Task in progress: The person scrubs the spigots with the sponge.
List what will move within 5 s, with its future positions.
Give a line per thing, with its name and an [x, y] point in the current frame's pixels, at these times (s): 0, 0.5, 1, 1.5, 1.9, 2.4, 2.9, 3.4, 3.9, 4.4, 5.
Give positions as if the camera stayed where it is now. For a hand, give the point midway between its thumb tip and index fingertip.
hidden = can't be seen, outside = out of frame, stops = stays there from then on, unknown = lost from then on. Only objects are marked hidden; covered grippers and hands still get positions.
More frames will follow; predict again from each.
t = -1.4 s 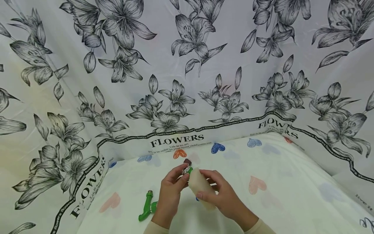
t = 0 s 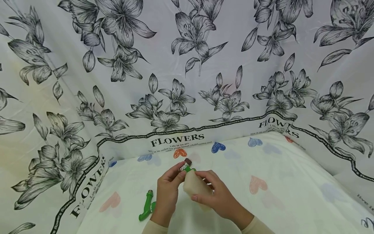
beige sponge: [196, 187] [203, 183] [209, 180] [202, 183] [200, 187] [207, 183] [202, 187] [203, 188] [205, 183] [211, 176] [208, 180]
green spigot: [188, 169] [192, 178] [194, 179] [191, 177] [189, 171] [193, 181] [190, 178] [187, 176] [188, 176] [192, 179] [191, 178]
left hand: [180, 168] [182, 169] [184, 171] [183, 169] [181, 169] [183, 172] [181, 171] [175, 168] [181, 175] stops
right hand: [190, 185] [197, 178] [203, 173] [196, 179] [194, 183] [200, 177] [196, 183] [196, 182] [200, 177] [206, 170] [202, 174]

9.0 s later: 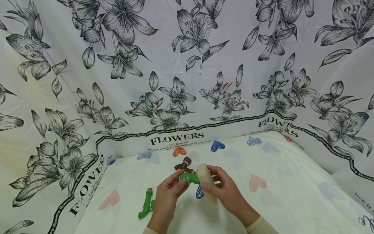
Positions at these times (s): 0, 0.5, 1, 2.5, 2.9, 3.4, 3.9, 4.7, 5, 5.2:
beige sponge: [206, 181] [213, 177] [207, 183] [211, 174] [207, 178] [203, 181] [209, 177] [207, 179] [203, 181] [203, 181]
green spigot: [189, 178] [194, 180] [191, 179] [199, 181] [197, 181] [193, 177] [198, 182] [197, 182] [192, 177] [192, 176]
left hand: [180, 175] [183, 177] [181, 176] [196, 185] [195, 184] [193, 184] [195, 185] [196, 185] [193, 183] [193, 183]
right hand: [200, 176] [207, 171] [201, 175] [206, 169] [201, 174] [198, 177] [204, 170] [201, 174] [197, 177] [197, 177]

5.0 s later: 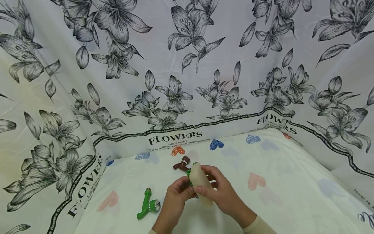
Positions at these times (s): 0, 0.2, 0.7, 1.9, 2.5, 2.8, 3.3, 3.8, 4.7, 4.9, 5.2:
beige sponge: [201, 181] [201, 181] [208, 175] [199, 188] [203, 185] [204, 187] [200, 187] [199, 191] [199, 191] [196, 192] [196, 193]
green spigot: [190, 177] [190, 176] [197, 181] [186, 175] [189, 176] [191, 176] [187, 173] stops
left hand: [191, 183] [191, 183] [193, 187] [188, 182] [187, 183] [187, 184] [185, 181] stops
right hand: [194, 177] [194, 177] [203, 170] [193, 183] [197, 180] [198, 180] [195, 183] [193, 186] [193, 183] [191, 188] [191, 189]

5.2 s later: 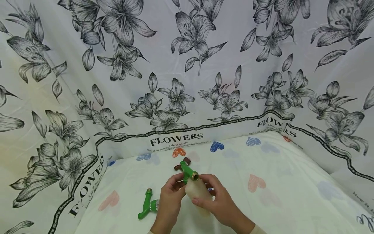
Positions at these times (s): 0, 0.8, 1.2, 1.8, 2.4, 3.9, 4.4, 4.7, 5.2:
beige sponge: [198, 192] [203, 188] [197, 191] [202, 190] [198, 191] [194, 180] [199, 178] [200, 176] [196, 181]
green spigot: [188, 172] [188, 177] [185, 174] [188, 176] [183, 177] [178, 171] [181, 173] [183, 172] [179, 172]
left hand: [184, 179] [188, 183] [184, 181] [187, 182] [180, 179] [176, 173] stops
right hand: [192, 188] [196, 183] [193, 188] [196, 185] [193, 186] [189, 180] [194, 173] [196, 171] [191, 178]

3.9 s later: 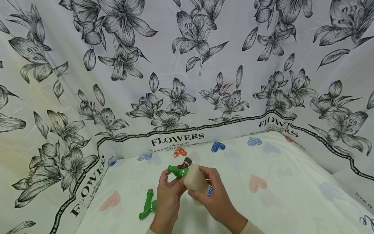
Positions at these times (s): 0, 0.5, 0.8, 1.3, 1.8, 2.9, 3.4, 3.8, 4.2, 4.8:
beige sponge: [196, 180] [200, 178] [202, 177] [198, 181] [201, 180] [212, 181] [211, 179] [215, 177] [218, 172] [220, 173]
green spigot: [179, 172] [182, 172] [184, 172] [182, 171] [186, 173] [169, 184] [172, 185] [175, 182] stops
left hand: [177, 174] [178, 174] [180, 174] [177, 174] [180, 175] [165, 186] [166, 189] [164, 173] [169, 146] [189, 160]
right hand: [190, 180] [196, 173] [197, 171] [192, 179] [196, 176] [209, 176] [208, 174] [211, 172] [214, 167] [215, 169]

